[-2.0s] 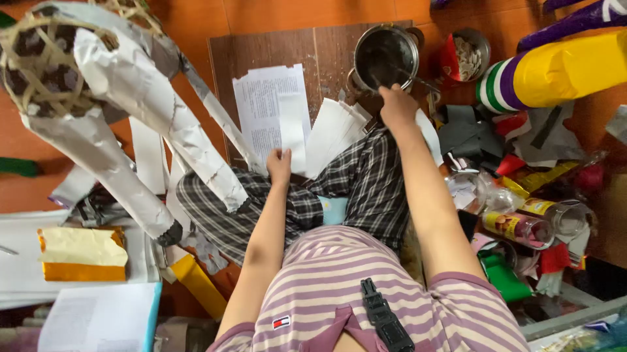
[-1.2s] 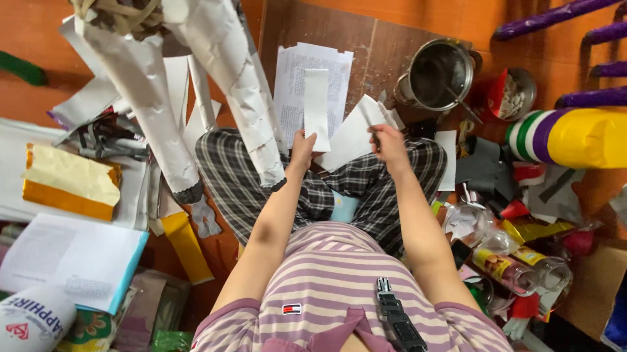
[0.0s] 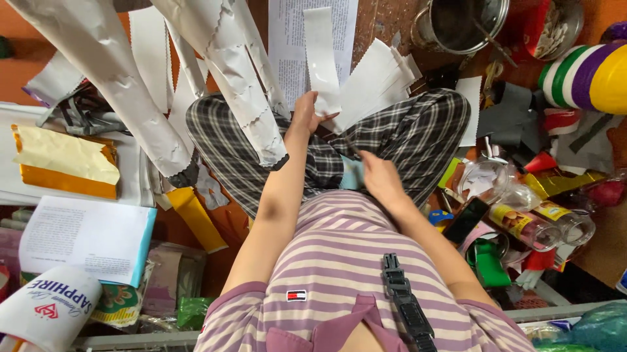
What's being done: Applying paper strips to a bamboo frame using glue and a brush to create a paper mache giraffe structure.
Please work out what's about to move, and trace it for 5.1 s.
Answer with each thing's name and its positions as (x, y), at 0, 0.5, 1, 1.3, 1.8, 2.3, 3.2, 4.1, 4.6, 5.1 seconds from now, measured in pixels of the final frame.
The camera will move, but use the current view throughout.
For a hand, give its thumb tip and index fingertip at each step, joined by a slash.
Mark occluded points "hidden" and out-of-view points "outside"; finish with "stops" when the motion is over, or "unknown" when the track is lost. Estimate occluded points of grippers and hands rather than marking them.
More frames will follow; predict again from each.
paper-covered bamboo giraffe frame: (147, 34) (147, 34) (147, 34) (147, 34) (147, 34) (147, 34) outside outside (80, 18) (80, 18)
thin wooden glue brush: (343, 140) (329, 54) (336, 60) (454, 18) (466, 58) (466, 58) (466, 58) (466, 58) (466, 58) (475, 30)
white paper strip: (321, 61) (327, 74) (329, 74) (325, 70) (365, 130) (20, 83) (65, 51) (72, 11) outside outside
left hand: (319, 87)/(312, 90) (326, 104)/(320, 104) (312, 121)/(323, 111) (316, 113)/(323, 107) (355, 123)/(355, 123) (13, 93)/(33, 84) outside/(48, 7) outside/(50, 3) (317, 135)/(314, 121) (322, 111)/(316, 103)
right hand: (364, 163)/(358, 154) (346, 87)/(338, 72) (353, 96)/(345, 76) (443, 75)/(448, 58) (360, 88)/(357, 76) outside outside (214, 2)/outside (354, 91)/(357, 100) (466, 61)/(469, 47)

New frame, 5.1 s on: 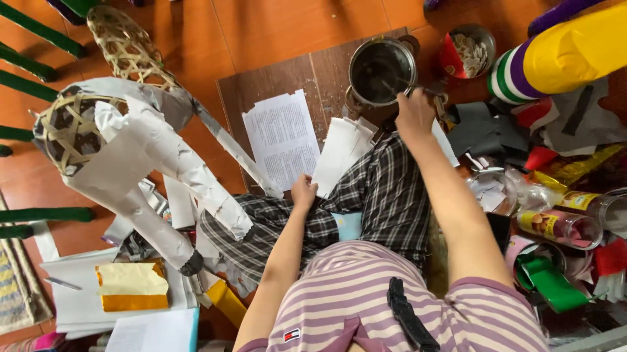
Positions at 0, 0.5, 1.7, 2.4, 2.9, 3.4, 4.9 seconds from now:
thin wooden glue brush: (391, 88) (359, 103) (303, 174) (306, 185) (319, 207) (288, 146) (379, 145)
white paper strip: (333, 156) (326, 157) (312, 147) (313, 150) (308, 148) (306, 156) (220, 157)
left hand: (317, 184)/(311, 179) (295, 177)/(293, 175) (317, 175)/(309, 178) (320, 180)/(316, 174) (303, 174)/(306, 176) (305, 181)/(305, 183) (135, 267)/(136, 268)
right hand: (404, 108)/(401, 98) (365, 129)/(357, 131) (333, 193)/(325, 181) (335, 202)/(330, 188) (348, 226)/(341, 218) (313, 168)/(304, 154) (239, 156)/(240, 153)

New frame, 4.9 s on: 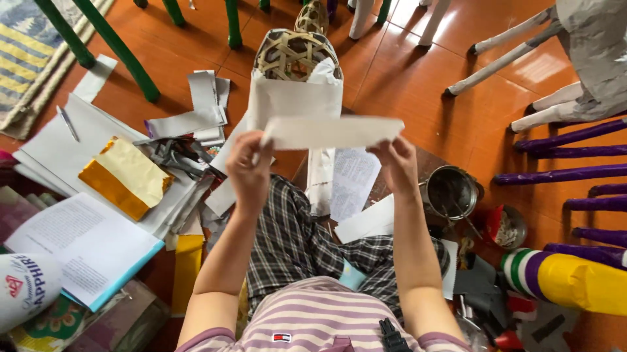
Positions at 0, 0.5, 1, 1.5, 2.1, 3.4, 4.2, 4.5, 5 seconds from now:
paper-covered bamboo giraffe frame: (298, 88) (298, 88) (293, 85) (294, 84) (290, 82) (311, 95) stops
thin wooden glue brush: (460, 213) (460, 213) (460, 213) (460, 213) (460, 213) (468, 193) (383, 176) (371, 164) (361, 222)
white paper strip: (333, 132) (299, 68) (296, 74) (295, 77) (289, 76) (298, 83) stops
white paper strip: hidden hidden hidden hidden hidden (380, 222) (353, 190) (350, 192) (349, 188)
left hand: (272, 141)/(272, 142) (233, 68)/(243, 43) (238, 76)/(248, 50) (240, 80)/(251, 56) (246, 78)/(247, 57) (358, 225)/(355, 221) (345, 204)/(336, 206) (344, 210)/(337, 211) (337, 211)/(332, 211)
right hand: (379, 140)/(379, 138) (353, 81)/(361, 50) (347, 91)/(345, 73) (341, 92)/(340, 74) (331, 91)/(332, 71) (425, 218)/(424, 211) (378, 210)/(376, 197) (369, 199)/(368, 185) (362, 257)/(357, 249)

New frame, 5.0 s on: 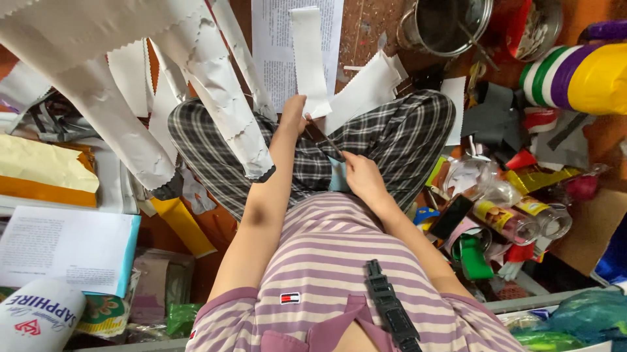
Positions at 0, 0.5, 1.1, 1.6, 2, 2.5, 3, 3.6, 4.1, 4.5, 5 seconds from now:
paper-covered bamboo giraffe frame: (122, 39) (122, 39) (122, 39) (122, 39) (122, 39) (122, 39) (122, 39) (29, 25) (45, 18) (10, 48) (19, 57)
thin wooden glue brush: (328, 140) (334, 52) (392, 61) (481, 60) stops
white paper strip: (310, 62) (314, 68) (320, 71) (320, 93) (372, 141) outside outside outside outside outside outside
left hand: (306, 101)/(302, 100) (311, 99)/(303, 100) (324, 117)/(318, 115) (318, 100)/(314, 104) (357, 139)/(361, 140) outside outside outside outside outside outside
right hand: (348, 162)/(340, 152) (343, 94)/(339, 69) (378, 80)/(379, 66) (445, 77)/(436, 66) (345, 107)/(345, 87) outside outside outside outside outside outside

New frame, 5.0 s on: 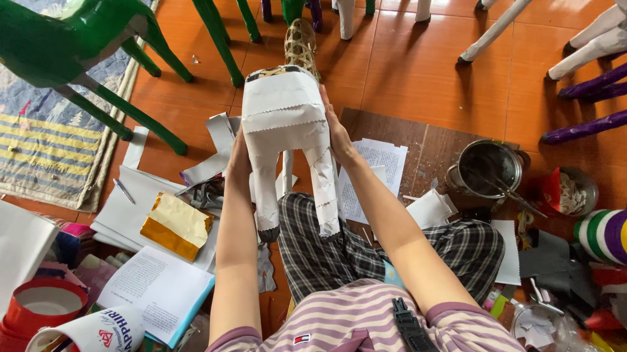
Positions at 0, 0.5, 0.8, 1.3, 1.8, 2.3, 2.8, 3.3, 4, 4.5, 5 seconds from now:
paper-covered bamboo giraffe frame: (286, 110) (283, 111) (256, 128) (353, 118) (446, 86) (432, 101) (448, 75) stops
thin wooden glue brush: (519, 198) (519, 198) (519, 198) (519, 198) (519, 198) (519, 198) (519, 198) (519, 198) (513, 177) (502, 171) (464, 168)
white paper strip: (286, 138) (287, 133) (258, 156) hidden hidden hidden hidden hidden hidden hidden hidden
white paper strip: (284, 118) (284, 112) (253, 135) hidden hidden hidden hidden hidden hidden hidden hidden
white paper strip: (281, 93) (280, 86) (250, 106) hidden hidden hidden (382, 144) stops
white paper strip: (377, 176) (377, 176) (377, 176) (377, 176) (377, 176) (377, 176) (409, 165) (433, 172) (415, 199) (412, 196) (404, 186)
left hand: (236, 113)/(242, 106) (265, 185)/(253, 157) (248, 216)/(239, 183) (313, 178)/(300, 149) (391, 115)/(375, 84) (384, 144)/(364, 117) (368, 186)/(360, 180) (386, 186)/(380, 187) (379, 196)/(365, 190) (379, 203)/(362, 186) (368, 197)/(357, 182)
right hand: (329, 104)/(324, 85) (323, 188)/(326, 160) (297, 230)/(300, 181) (364, 190)/(365, 166) (407, 166)/(416, 159) (408, 171)/(422, 161) (388, 206)/(397, 200) (395, 196)/(403, 194) (501, 197)/(507, 181) (512, 189)/(513, 184) (454, 191)/(459, 186)

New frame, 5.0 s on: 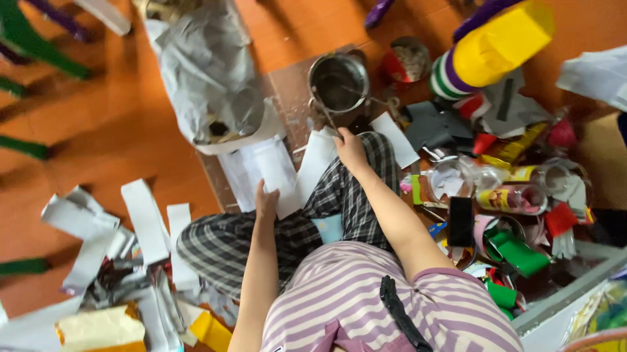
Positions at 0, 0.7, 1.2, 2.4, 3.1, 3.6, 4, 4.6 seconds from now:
thin wooden glue brush: (326, 113) (291, 182) (268, 176) (260, 161) (348, 109) stops
white paper strip: (279, 178) (284, 176) (283, 174) (275, 178) (274, 169) (263, 185) (261, 188) (230, 164)
left hand: (273, 188)/(256, 179) (277, 179)/(260, 166) (292, 197)/(287, 191) (294, 192)/(276, 178) (285, 195)/(281, 184) (261, 200)/(261, 188) (259, 202)/(240, 185) (170, 196)/(170, 191)
right hand: (332, 139)/(334, 130) (315, 192)/(310, 186) (295, 195)/(284, 181) (272, 175)/(264, 166) (345, 173)/(339, 162) (274, 197)/(265, 187) (264, 187)/(261, 188) (270, 153)/(270, 151)

